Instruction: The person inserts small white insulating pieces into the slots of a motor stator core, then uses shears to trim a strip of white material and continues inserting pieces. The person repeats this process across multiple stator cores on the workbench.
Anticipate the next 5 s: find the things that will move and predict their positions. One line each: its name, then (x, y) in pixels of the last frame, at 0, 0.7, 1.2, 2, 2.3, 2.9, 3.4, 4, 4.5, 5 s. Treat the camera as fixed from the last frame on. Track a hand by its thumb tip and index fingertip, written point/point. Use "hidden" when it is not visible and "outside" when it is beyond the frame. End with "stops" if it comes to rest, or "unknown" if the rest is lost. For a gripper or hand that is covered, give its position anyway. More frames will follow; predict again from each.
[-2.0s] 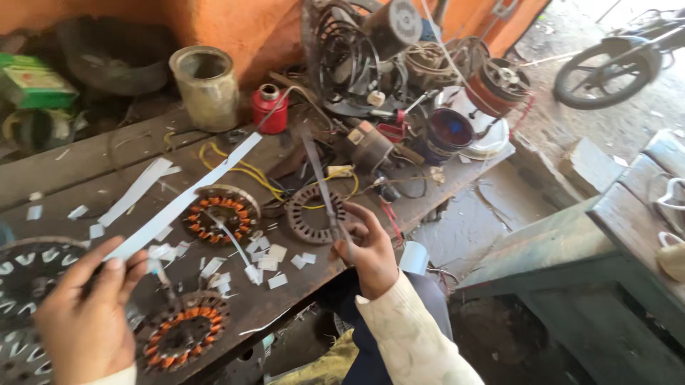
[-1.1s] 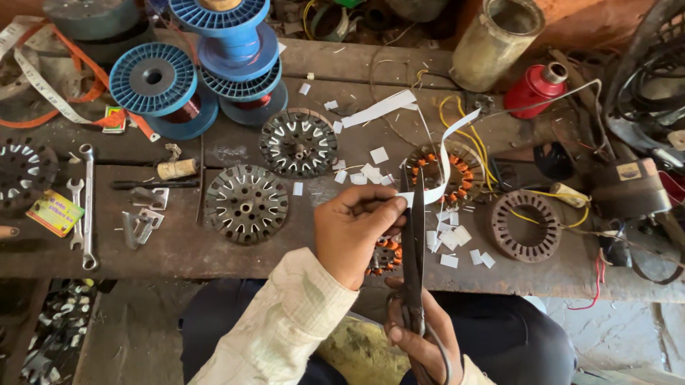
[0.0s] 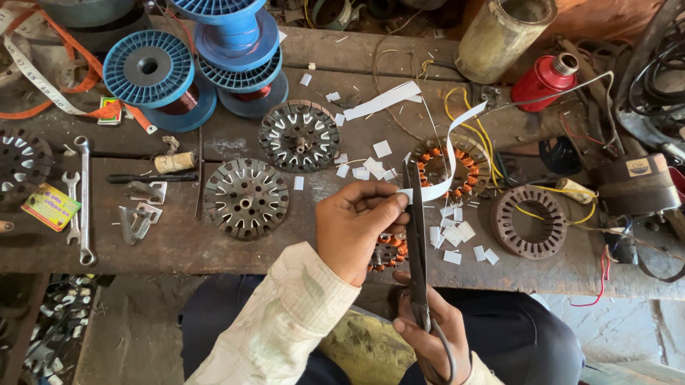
large metal shears: (420, 283) (429, 288) (529, 217) (528, 208) stops
long white insulation strip: (452, 155) (444, 142) (447, 139) (448, 134) (444, 141) stops
small white insulating piece: hidden (393, 190) (396, 180) (407, 189) (389, 195) (384, 212) (394, 217) (411, 204) (415, 228) (412, 224)
left hand: (398, 201)/(396, 192) (393, 198)/(388, 178) (388, 187)/(386, 178) (395, 195)/(396, 186) (380, 203)/(378, 192) (376, 208)/(378, 204) (385, 214)/(384, 213) (394, 216)/(401, 204) (404, 227)/(411, 220) (399, 224)/(400, 223)
right hand: (396, 326)/(398, 277) (408, 329)/(412, 276) (521, 246)/(547, 217) (441, 204)/(453, 180) (399, 201)/(403, 187) (389, 224)/(396, 208) (396, 227)/(402, 217) (420, 224)/(418, 210) (424, 236)/(429, 228) (415, 236)/(419, 228)

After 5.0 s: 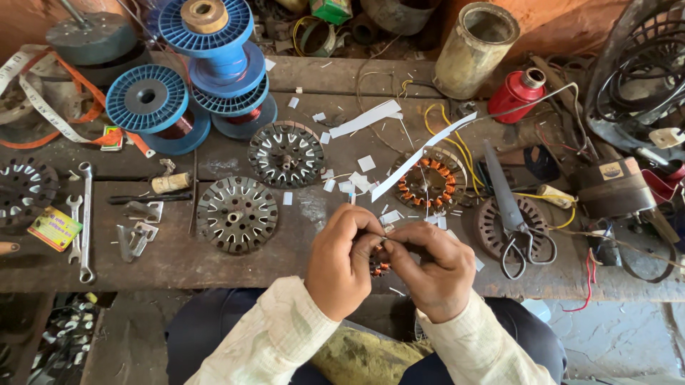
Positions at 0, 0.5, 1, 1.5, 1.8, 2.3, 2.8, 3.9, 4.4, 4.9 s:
copper-wound stator with shaft: (380, 259) (380, 259) (369, 260) (374, 269) (375, 276) (377, 273) (383, 273) (389, 278) stops
small white insulating piece: (386, 232) (420, 228) (429, 263) (388, 278) (381, 288) (385, 281) (390, 281) (397, 293) stops
left hand: (372, 232)/(373, 231) (350, 230)/(349, 221) (370, 271)/(367, 240) (370, 278)/(372, 251) (372, 285)/(377, 259) (375, 285)/(378, 260) (379, 288)/(382, 260) (388, 292)/(393, 263) stops
right hand: (391, 243)/(394, 235) (423, 233)/(427, 226) (429, 265)/(438, 254) (395, 281)/(396, 280) (388, 280)/(391, 281) (394, 290)/(392, 283) (399, 282)/(401, 280) (403, 293)/(406, 287) stops

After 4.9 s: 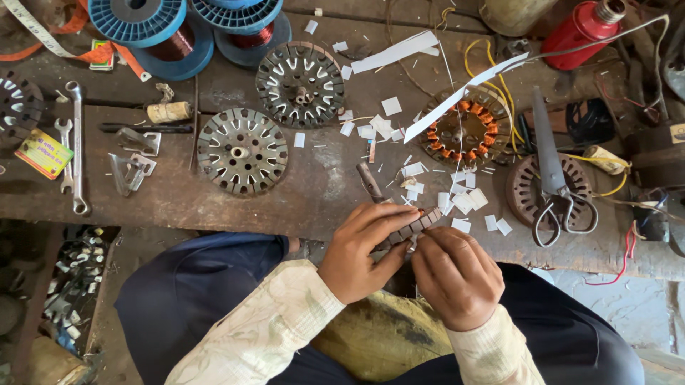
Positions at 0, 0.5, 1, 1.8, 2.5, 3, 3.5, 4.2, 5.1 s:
copper-wound stator with shaft: (407, 230) (409, 232) (409, 231) (409, 233) (409, 233) (400, 226) (396, 224) (395, 216) (394, 211)
small white insulating piece: (412, 244) (414, 247) (414, 249) (416, 249) (418, 249) (448, 236) (435, 212) (441, 209) (429, 207)
left hand: (402, 245)/(415, 212) (406, 247)/(419, 214) (406, 247)/(418, 214) (410, 246)/(419, 214) (410, 246)/(419, 213) (404, 240)/(405, 200) (401, 235)/(397, 208) (398, 228)/(395, 202) (389, 214)/(388, 204)
right hand: (424, 245)/(422, 242) (425, 243)/(421, 244) (424, 245)/(427, 238) (428, 239)/(430, 238) (430, 241)/(433, 239) (457, 239)/(466, 227) (441, 218)/(443, 207) (445, 217)/(449, 210) (433, 214)/(439, 209)

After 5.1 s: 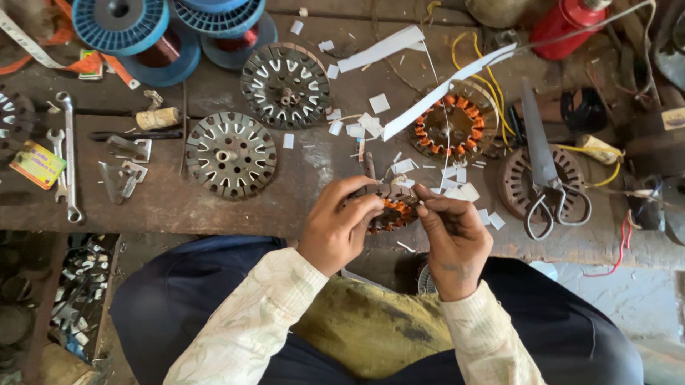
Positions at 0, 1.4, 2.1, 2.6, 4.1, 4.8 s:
copper-wound stator with shaft: (383, 209) (392, 220) (397, 225) (402, 230) (403, 224) (367, 204)
small white insulating piece: (418, 203) (403, 233) (407, 237) (411, 244) hidden hidden
left hand: (379, 211)/(376, 202) (389, 243)/(390, 235) (398, 248)/(396, 240) (400, 253)/(403, 246) (385, 239)/(400, 217) (424, 224)/(427, 197)
right hand: (423, 210)/(428, 205) (414, 235)/(413, 234) (418, 236)/(417, 231) (423, 242)/(423, 235) (423, 242)/(419, 231) (365, 222)/(365, 206)

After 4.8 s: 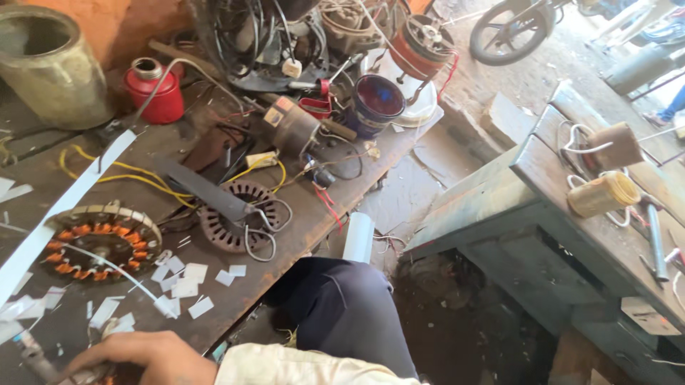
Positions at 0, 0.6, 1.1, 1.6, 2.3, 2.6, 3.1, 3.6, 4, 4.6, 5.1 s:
copper-wound stator with shaft: (86, 376) (87, 367) (88, 360) (72, 380) outside outside outside outside outside outside outside
left hand: (167, 331)/(150, 306) (136, 340)/(115, 318) (112, 356)/(87, 336) (100, 365)/(71, 347) outside outside outside outside outside outside outside/(60, 384)
right hand: outside/(95, 374) (108, 368)/(85, 358) outside/(78, 379) outside outside (110, 367)/(99, 335) outside/(98, 361) outside/(118, 378) outside/(137, 377) outside/(122, 367) (128, 370)/outside

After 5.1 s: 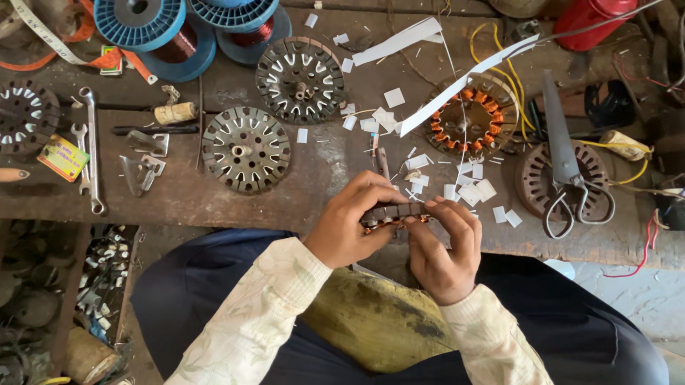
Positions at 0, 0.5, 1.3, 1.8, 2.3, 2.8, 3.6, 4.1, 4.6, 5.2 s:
copper-wound stator with shaft: (394, 216) (385, 201) (382, 198) (365, 201) (370, 198) (374, 197) (386, 208) (387, 213) (385, 213) (387, 205)
left hand: (394, 225)/(401, 198) (386, 203)/(379, 176) (383, 197)/(368, 170) (369, 209)/(367, 167) (374, 201)/(372, 169) (372, 203)/(373, 169) (382, 217)/(381, 191) (387, 221)/(385, 200) (388, 221)/(385, 202) (386, 214)/(384, 192)
right hand: (417, 224)/(411, 219) (412, 220)/(422, 193) (410, 209)/(423, 181) (384, 198)/(391, 189) (387, 200)/(392, 191) (385, 204)/(396, 188) (396, 228)/(407, 216) (397, 226)/(405, 216) (398, 222)/(406, 217) (402, 215)/(403, 209)

